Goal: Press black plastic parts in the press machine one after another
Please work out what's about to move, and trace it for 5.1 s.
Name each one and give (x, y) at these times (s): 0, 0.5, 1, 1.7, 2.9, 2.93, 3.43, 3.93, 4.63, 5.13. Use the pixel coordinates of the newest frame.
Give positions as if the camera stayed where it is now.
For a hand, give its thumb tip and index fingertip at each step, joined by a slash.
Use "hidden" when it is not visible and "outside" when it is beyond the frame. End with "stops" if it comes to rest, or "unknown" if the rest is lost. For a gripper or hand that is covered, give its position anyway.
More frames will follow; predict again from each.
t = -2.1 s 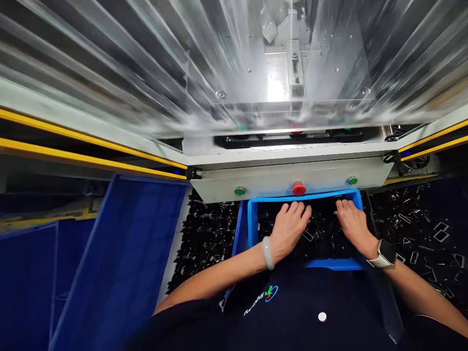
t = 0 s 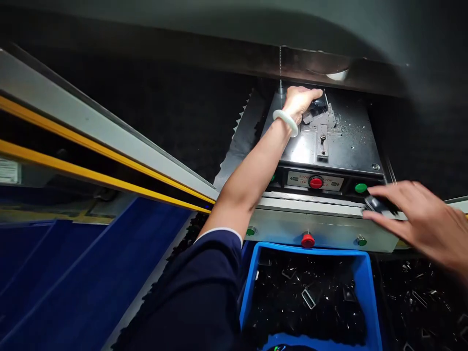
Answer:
black plastic part: (318, 103) (322, 111) (322, 111) (322, 111) (322, 111) (322, 111) (329, 110) hidden hidden hidden
black plastic part: hidden hidden hidden hidden (312, 234) (312, 227) (304, 112) (319, 112) (319, 112) hidden
left hand: (316, 88)/(315, 101) (269, 205)/(272, 202) (249, 229)/(258, 218) (305, 295)/(320, 286) (318, 238)/(316, 231) (315, 228)/(313, 222) (305, 102)/(301, 107) (300, 141)/(301, 135) (249, 229)/(257, 216) (265, 288)/(274, 286)
right hand: (370, 215)/(369, 187) (369, 244)/(370, 241) (363, 241)/(364, 239) (340, 288)/(344, 290) (328, 243)/(324, 243) (328, 233)/(323, 233) (314, 122)/(327, 109) (384, 267)/(378, 248) (364, 242)/(361, 237) (352, 287)/(341, 280)

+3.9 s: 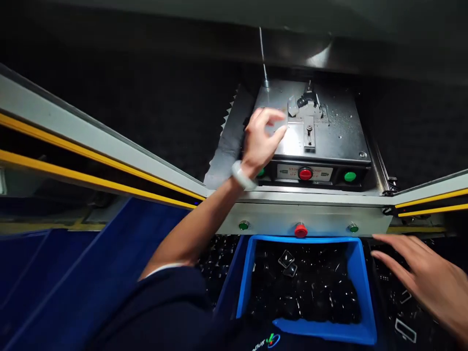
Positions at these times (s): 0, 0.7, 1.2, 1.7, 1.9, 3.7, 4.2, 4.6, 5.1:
black plastic part: hidden hidden hidden (296, 268) (300, 271) (305, 100) stops
left hand: (285, 131)/(285, 126) (242, 223)/(249, 209) (262, 278)/(271, 275) (292, 253)/(295, 265) (297, 253)/(298, 264) (285, 129)/(286, 126) (244, 222)/(249, 209) (263, 302)/(271, 283) (279, 258)/(285, 257)
right hand: (372, 248)/(368, 232) (355, 228)/(353, 223) (347, 271)/(337, 266) (345, 271)/(345, 270) (341, 271)/(334, 266) (378, 251)/(372, 231) (358, 225)/(357, 225) (327, 264)/(332, 257) (339, 266)/(338, 258)

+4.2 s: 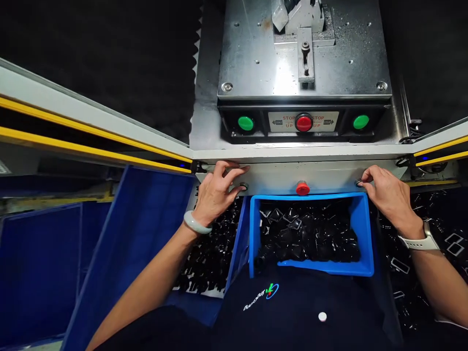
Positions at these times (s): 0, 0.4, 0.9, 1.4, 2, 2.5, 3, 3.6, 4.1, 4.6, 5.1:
black plastic part: (294, 4) (294, 4) (294, 4) (294, 4) (294, 4) outside hidden hidden hidden hidden hidden
black plastic part: hidden hidden (286, 220) (300, 207) (295, 155) outside outside stops
black plastic part: hidden hidden hidden hidden hidden hidden hidden hidden hidden (293, 220) (306, 208)
left hand: (243, 182)/(246, 169) (270, 249)/(276, 235) (279, 214)/(287, 213) (290, 204)/(298, 207) (290, 155)/(289, 151) outside (273, 34)/(272, 24) (240, 181)/(247, 171) (276, 250)/(277, 244) (283, 223)/(281, 212) (300, 217)/(298, 212)
right hand: (365, 180)/(365, 180) (330, 218)/(335, 212) (343, 219)/(341, 212) (323, 216)/(325, 213) (313, 140)/(312, 141) outside (386, 204)/(380, 184) (365, 178)/(362, 178) (340, 223)/(339, 224) (340, 212)/(341, 211) (314, 210)/(318, 211)

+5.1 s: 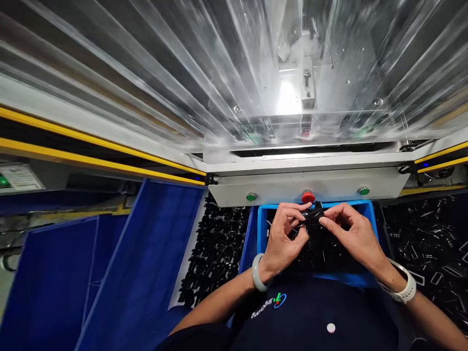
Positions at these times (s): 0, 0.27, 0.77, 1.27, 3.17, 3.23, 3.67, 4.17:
black plastic part: (299, 32) (299, 32) (304, 14) hidden hidden hidden hidden hidden
black plastic part: (312, 216) (304, 189) (270, 41) (300, 23) hidden hidden hidden hidden
left hand: (307, 226)/(304, 221) (309, 192)/(308, 187) (269, 28)/(266, 39) (288, 61)/(286, 46) (218, 236)/(213, 235) (217, 232)/(212, 232) (226, 228)/(215, 226) (238, 235)/(235, 231)
right hand: (320, 219)/(324, 219) (315, 192)/(317, 193) (285, 20)/(315, 18) (393, 217)/(385, 193) (226, 246)/(229, 239) (231, 244)/(233, 237) (240, 241)/(243, 235) (243, 236)/(245, 230)

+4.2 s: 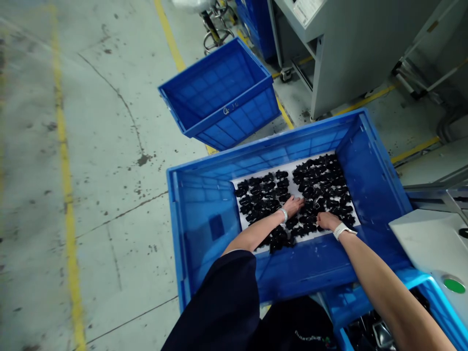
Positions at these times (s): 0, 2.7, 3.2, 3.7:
white paper sheet with black parts: (263, 203) (275, 207) stops
right hand: (315, 224)/(318, 220) (303, 219)/(307, 216) (298, 217)/(302, 216) unknown

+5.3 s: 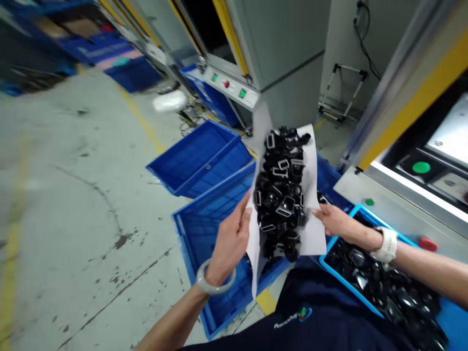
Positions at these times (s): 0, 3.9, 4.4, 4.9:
left hand: (250, 208)/(251, 191) (387, 226)/(380, 224) (390, 224)/(383, 221) (439, 338)/(435, 337)

